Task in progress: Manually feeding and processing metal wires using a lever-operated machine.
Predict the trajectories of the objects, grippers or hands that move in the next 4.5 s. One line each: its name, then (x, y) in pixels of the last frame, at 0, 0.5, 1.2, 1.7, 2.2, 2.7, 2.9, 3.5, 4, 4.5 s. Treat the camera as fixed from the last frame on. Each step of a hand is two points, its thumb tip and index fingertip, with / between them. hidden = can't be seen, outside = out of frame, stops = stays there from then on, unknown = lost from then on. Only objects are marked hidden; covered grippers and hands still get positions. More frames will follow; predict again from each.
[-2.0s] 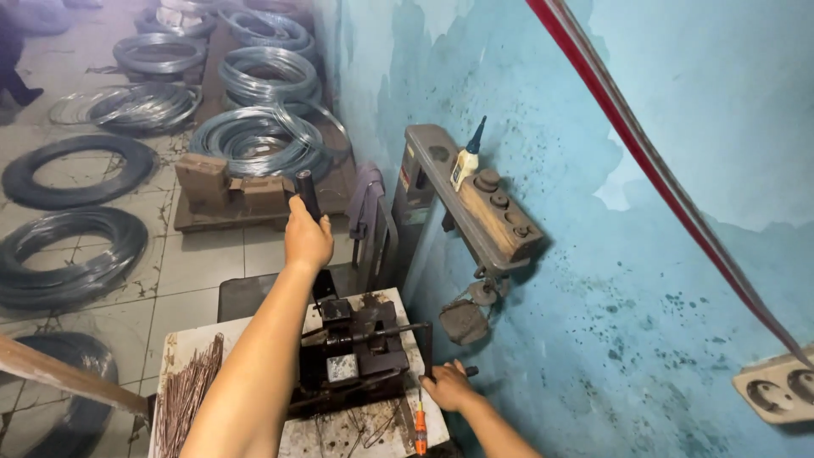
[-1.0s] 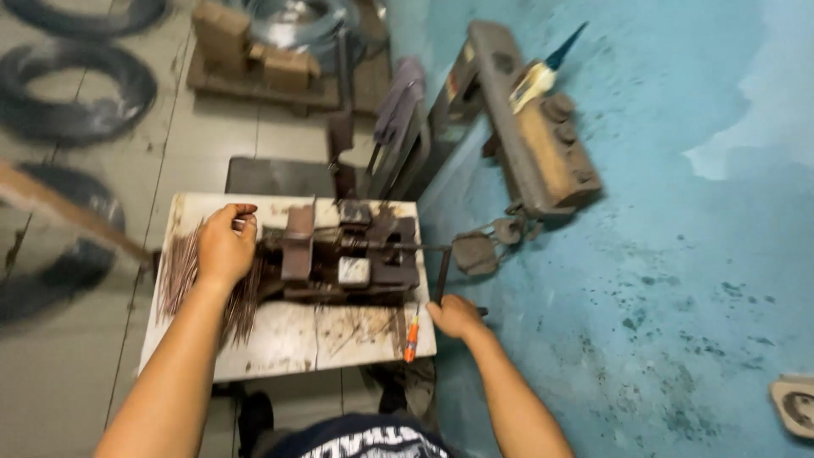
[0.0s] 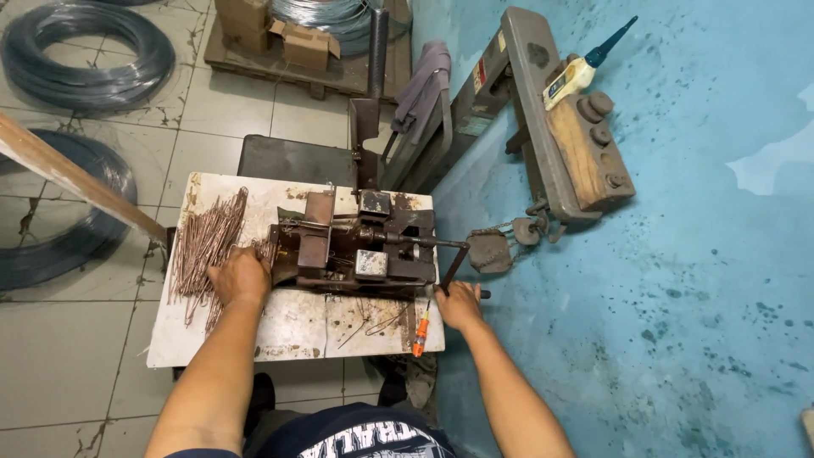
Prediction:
metal crank handle: (453, 268) (455, 266) (483, 262) (483, 262) (483, 262) (483, 262) (483, 262) (459, 259) (455, 258) (447, 265)
thin copper-colored wire: hidden (248, 227) (370, 237) (367, 235) (353, 234) hidden hidden hidden hidden hidden
left hand: (262, 269)/(257, 268) (259, 216)/(251, 218) (332, 225)/(331, 219) (321, 228)/(322, 227) (348, 262)/(344, 234) (344, 257)/(336, 249) (335, 248)/(339, 243) (331, 249)/(338, 234) (334, 262)/(343, 223) (348, 253)/(345, 218)
right hand: (437, 289)/(444, 291) (439, 292)/(451, 280) (401, 259)/(407, 247) (415, 241)/(411, 240) (393, 238)/(389, 239) (348, 292)/(351, 290) (385, 290)/(380, 283) (449, 266)/(453, 268) (443, 262)/(438, 236) (427, 306)/(434, 277)

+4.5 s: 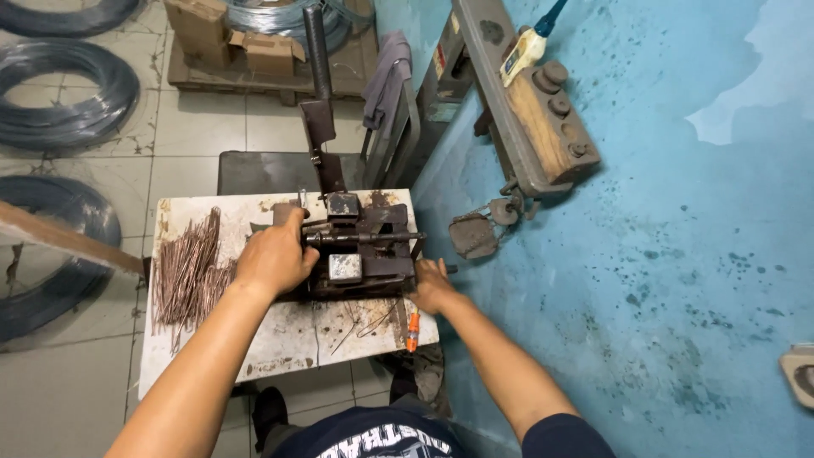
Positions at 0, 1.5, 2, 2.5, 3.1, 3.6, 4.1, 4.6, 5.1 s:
black-handled metal lever: (322, 103) (349, 265) (355, 278) stops
metal crank handle: (418, 257) (439, 265) (417, 203) (422, 276) (422, 245) (423, 204) (417, 257) (419, 193) (418, 263)
left hand: (314, 259)/(307, 225) (385, 279)/(370, 284) (384, 309)/(376, 311) stops
right hand: (411, 299)/(416, 270) (468, 317)/(456, 288) (428, 193)/(422, 158) (462, 326)/(453, 312) (419, 252)/(418, 254) (467, 193)/(467, 170) (425, 298)/(431, 292) (445, 166)/(444, 152) (432, 306)/(435, 300)

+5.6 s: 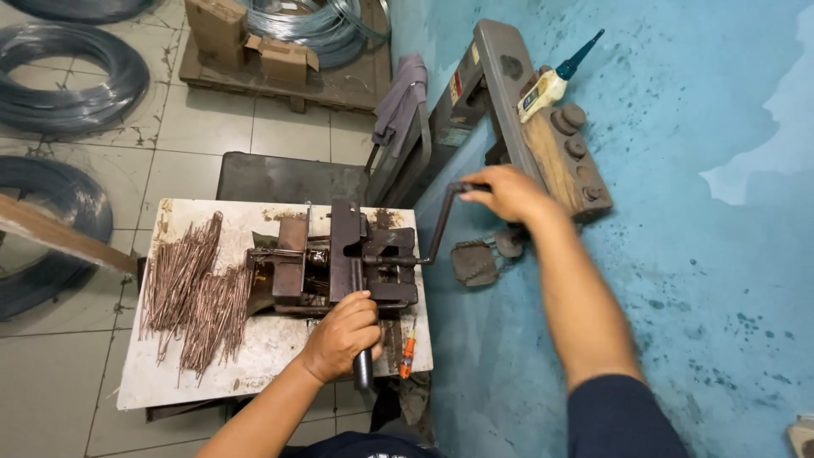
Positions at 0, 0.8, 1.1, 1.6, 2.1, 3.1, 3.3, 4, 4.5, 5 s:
black-handled metal lever: (357, 295) (359, 296) (361, 283) (357, 199) (344, 133) (340, 122) stops
metal crank handle: (441, 225) (424, 288) (432, 303) (451, 306) (444, 300) (442, 300) (435, 290) (431, 274) stops
left hand: (384, 337)/(374, 339) (390, 341)/(370, 340) (397, 323)/(378, 323) (391, 163)/(367, 175) (359, 133)/(338, 92) (307, 260)/(311, 256) (312, 257)/(314, 253) (299, 254)/(297, 240) (232, 323)/(228, 314) (238, 314)/(234, 315)
right hand: (461, 198)/(460, 186) (404, 325)/(414, 317) (409, 344)/(432, 336) (431, 330)/(463, 351) (426, 321)/(441, 340) (426, 332)/(444, 337) (418, 313)/(433, 312) (325, 355)/(331, 347) (247, 360)/(249, 350) (238, 356)/(237, 341)

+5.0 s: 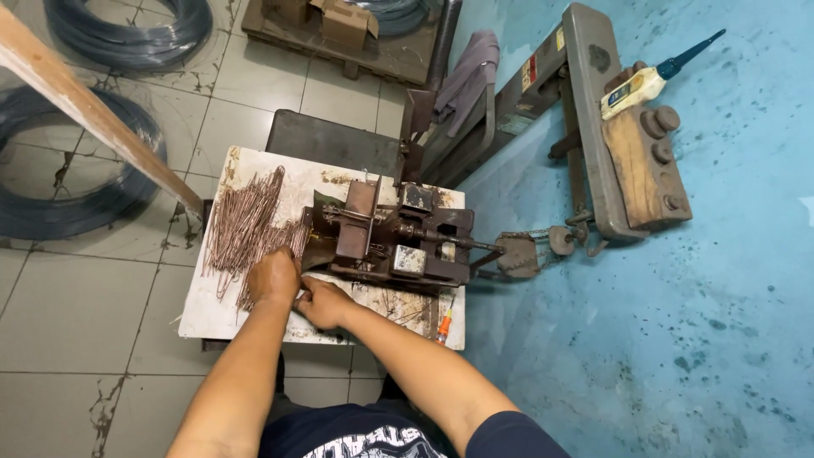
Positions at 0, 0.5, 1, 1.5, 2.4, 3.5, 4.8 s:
metal crank handle: (485, 260) (485, 260) (485, 260) (485, 260) (485, 260) (485, 260) (489, 220)
thin copper-colored wire: hidden hidden hidden (295, 214) (402, 227) (390, 224) hidden
left hand: (296, 266)/(292, 266) (301, 254)/(293, 253) (294, 247)/(292, 247) (295, 214)/(291, 215) (350, 220)/(341, 207) (382, 238)/(372, 233) (368, 250)/(379, 223)
right hand: (302, 305)/(299, 291) (298, 309)/(298, 292) (299, 306)/(303, 290) (299, 302)/(299, 285) (449, 249)/(447, 244) (388, 266)/(389, 263) (484, 260)/(494, 213)

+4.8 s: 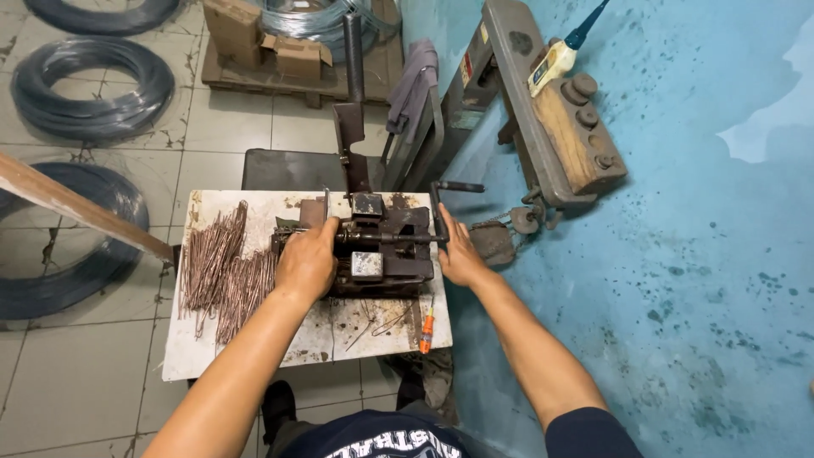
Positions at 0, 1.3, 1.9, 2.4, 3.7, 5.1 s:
black-handled metal lever: (355, 106) (357, 109) (373, 196) (378, 271) stops
metal crank handle: (439, 212) (440, 265) (442, 279) (462, 219) (448, 237) (455, 244)
left hand: (324, 261)/(331, 234) (379, 83)/(341, 52) (412, 162)/(392, 165) (406, 314)/(397, 310) stops
right hand: (443, 252)/(442, 205) (421, 307)/(429, 279) (449, 326)/(444, 307) (501, 210)/(498, 190) (443, 226)/(448, 223) (496, 268)/(489, 257)

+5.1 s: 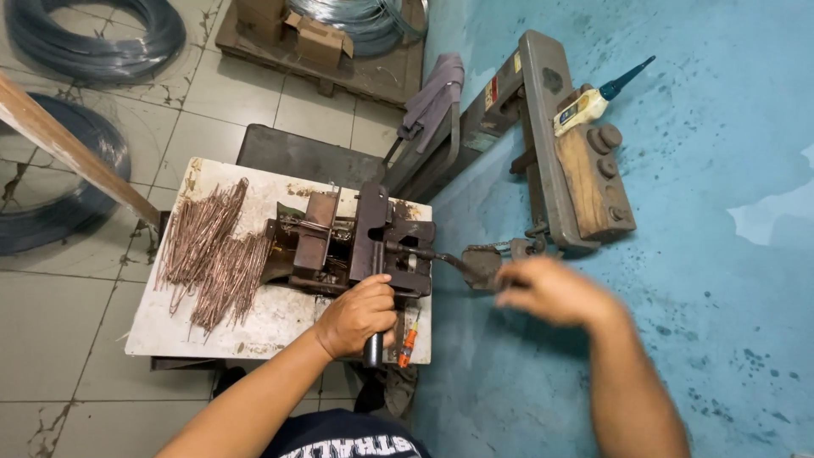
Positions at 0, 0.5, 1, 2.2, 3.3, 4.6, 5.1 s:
black-handled metal lever: (376, 277) (376, 275) (376, 276) (379, 276) (390, 125) (389, 109) (389, 109)
metal crank handle: (468, 270) (442, 258) (476, 254) (457, 296) (462, 296) (446, 273) (446, 273)
left hand: (403, 330)/(387, 324) (401, 329)/(388, 321) (400, 330)/(384, 324) (411, 328)/(393, 322) (411, 133)/(398, 82) (248, 289)/(243, 279) (233, 271)/(230, 260)
right hand: (502, 300)/(496, 286) (431, 269)/(434, 266) (511, 272)/(506, 259) (426, 318)/(444, 349) (435, 310)/(442, 321) (389, 315)/(404, 315) (284, 345)/(294, 342)

